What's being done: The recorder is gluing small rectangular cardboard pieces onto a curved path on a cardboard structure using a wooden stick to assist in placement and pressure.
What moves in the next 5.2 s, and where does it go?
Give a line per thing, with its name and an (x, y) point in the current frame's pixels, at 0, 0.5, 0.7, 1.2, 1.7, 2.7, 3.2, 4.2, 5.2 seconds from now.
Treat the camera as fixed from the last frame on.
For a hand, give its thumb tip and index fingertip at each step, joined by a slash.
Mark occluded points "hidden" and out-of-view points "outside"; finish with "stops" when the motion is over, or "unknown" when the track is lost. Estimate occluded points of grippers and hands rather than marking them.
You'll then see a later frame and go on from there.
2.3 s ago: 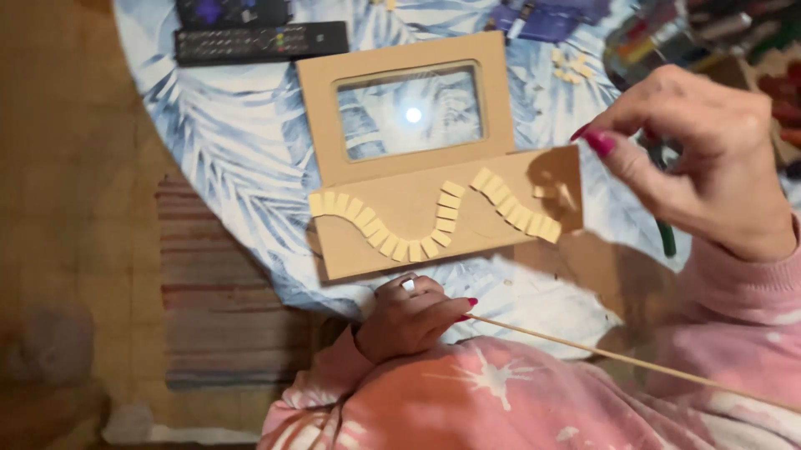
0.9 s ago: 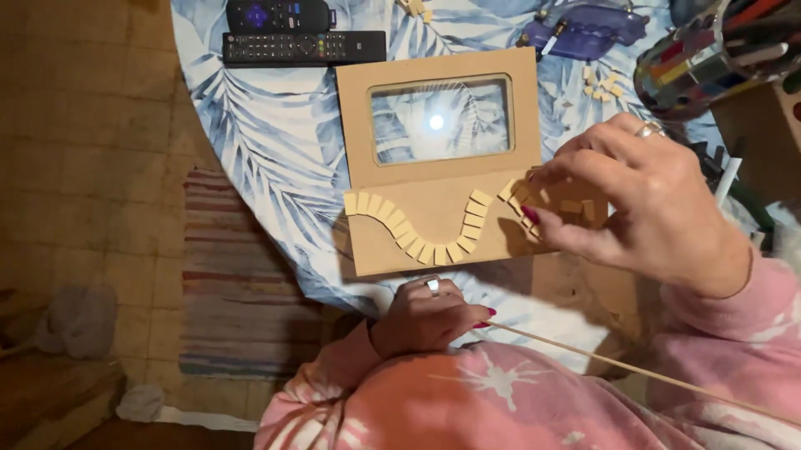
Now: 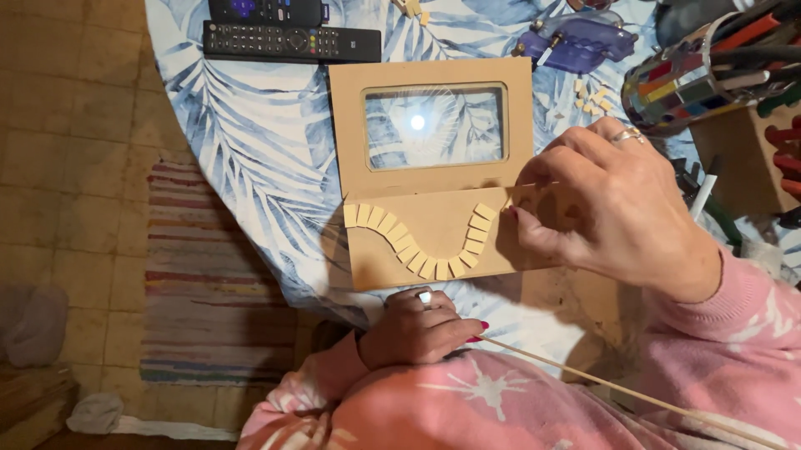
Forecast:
thin wooden stick: (636, 394) (630, 387) (625, 376) (614, 362) stops
right hand: (526, 220)/(537, 179) (521, 219)/(528, 178) (531, 216)/(524, 173) (523, 214)/(517, 180) (521, 214)/(509, 184) (520, 215)/(499, 186) (520, 212)/(500, 185) (513, 219)/(510, 187) (514, 221)/(513, 189)

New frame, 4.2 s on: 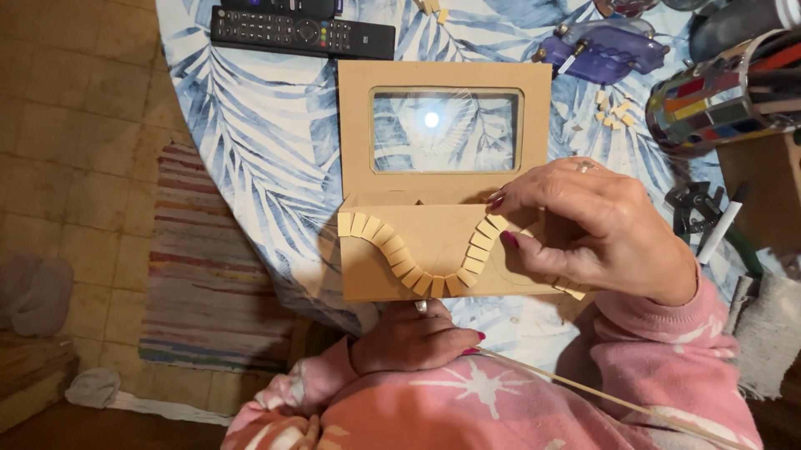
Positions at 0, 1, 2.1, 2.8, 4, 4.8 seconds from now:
thin wooden stick: (601, 395) (602, 396) (626, 407) (613, 428) (565, 436) (590, 434)
small rectangular cardboard piece: (528, 227) (528, 227) (528, 227) (528, 227) (504, 218) (500, 223)
left hand: (469, 342)/(476, 339) (471, 341)/(476, 338) (473, 345)/(475, 336) (462, 346)/(464, 340) (455, 360)/(461, 353) (453, 353)/(462, 350)
right hand: (509, 241)/(509, 209) (510, 244)/(512, 210) (597, 276)/(570, 246) (590, 232)/(591, 208) (517, 245)/(529, 203) (512, 253)/(502, 200)

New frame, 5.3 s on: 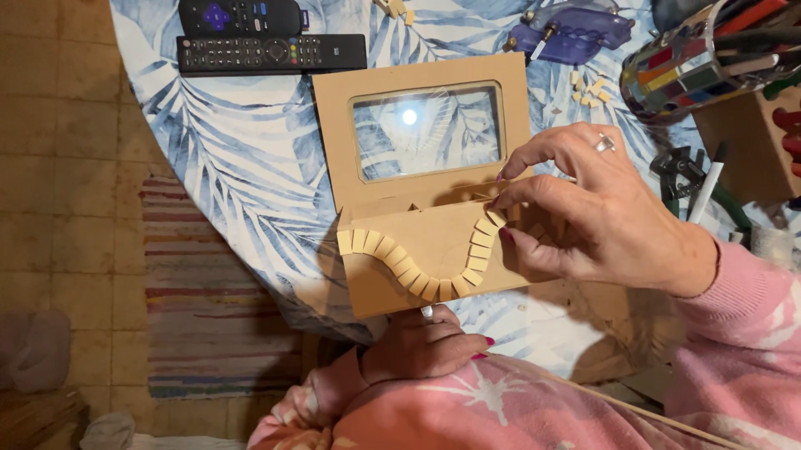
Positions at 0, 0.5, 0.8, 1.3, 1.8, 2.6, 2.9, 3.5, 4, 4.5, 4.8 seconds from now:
right hand: (516, 240)/(504, 202) (516, 238)/(510, 195) (515, 241)/(497, 206) (506, 244)/(482, 218) (505, 243)/(484, 215) (521, 233)/(512, 200) (523, 232)/(518, 193) (519, 232)/(517, 192) (521, 232)/(523, 193) (554, 242)/(513, 198) (546, 239)/(508, 197)

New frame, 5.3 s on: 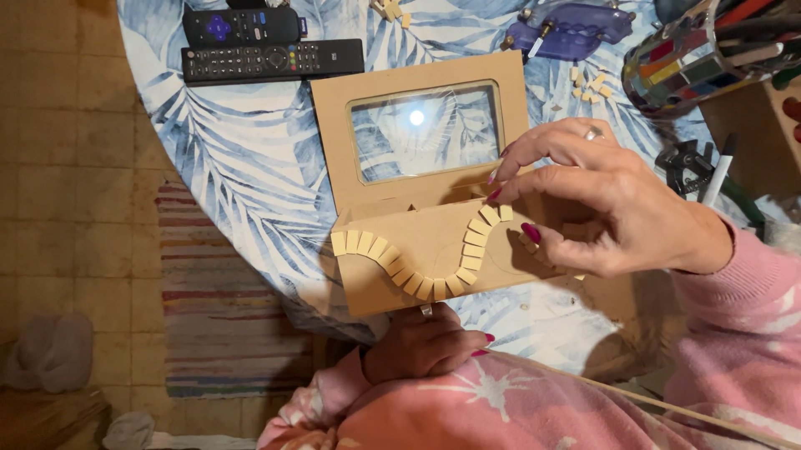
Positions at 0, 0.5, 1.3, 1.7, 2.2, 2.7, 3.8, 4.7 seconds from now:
thin wooden stick: (632, 395) (632, 396) outside (696, 378) (674, 351) (664, 346) stops
left hand: (477, 342)/(483, 341) (482, 348)/(485, 342) (484, 405)/(496, 396) (445, 409)/(422, 325) (453, 297)/(448, 226) (451, 295)/(454, 226) (448, 288)/(456, 224) (445, 295)/(445, 238)
right hand: (544, 237)/(502, 201) (547, 236)/(507, 206) outside/(550, 420) (633, 347)/(633, 340) (583, 287)/(585, 280) (574, 285)/(573, 277) (573, 285)/(570, 278) (574, 289)/(571, 285)

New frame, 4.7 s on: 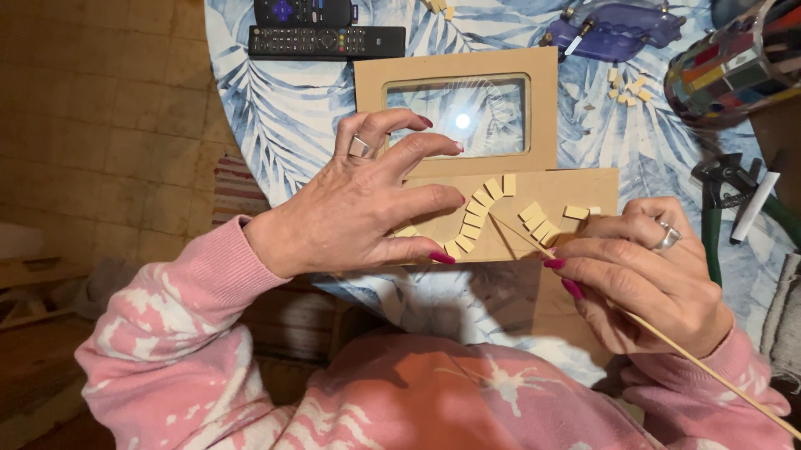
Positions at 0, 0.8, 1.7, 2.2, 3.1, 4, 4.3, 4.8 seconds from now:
thin wooden stick: (646, 326) (647, 330) (673, 305) (686, 380) (586, 404) (534, 432) (534, 426) (523, 422)
left hand: (444, 259)/(450, 207) (443, 259)/(452, 209) (462, 249)/(476, 183) (472, 337)/(493, 259) (449, 367)/(461, 360) (438, 351)/(454, 342) stops
right hand: (569, 268)/(562, 259) (571, 272)/(564, 261) (609, 269)/(601, 244) (622, 336)/(608, 318) (563, 385)/(584, 320) (528, 244)/(562, 211) (525, 233)/(552, 200) (525, 228)/(546, 198)

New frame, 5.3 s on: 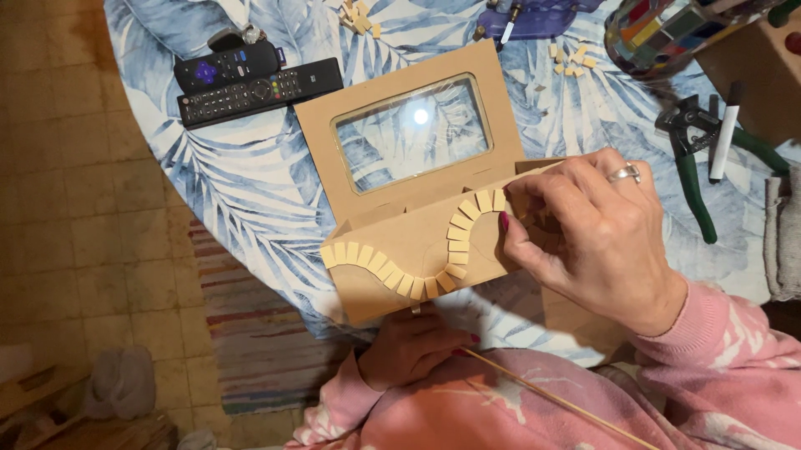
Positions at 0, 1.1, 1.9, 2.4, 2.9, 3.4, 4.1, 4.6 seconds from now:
thin wooden stick: (566, 402) (576, 412) (575, 409) (575, 409) (574, 409) (584, 413) stops
small rectangular cardboard piece: (532, 232) (532, 232) (532, 232) (532, 232) (532, 232) (532, 232) (526, 217) (526, 214)
right hand: (510, 221)/(522, 189) (526, 243)/(557, 213) (514, 227)/(545, 205) (513, 226)/(543, 203) (512, 226)/(543, 205) (539, 242)/(564, 209) (527, 234)/(554, 212) (522, 232)/(555, 212)

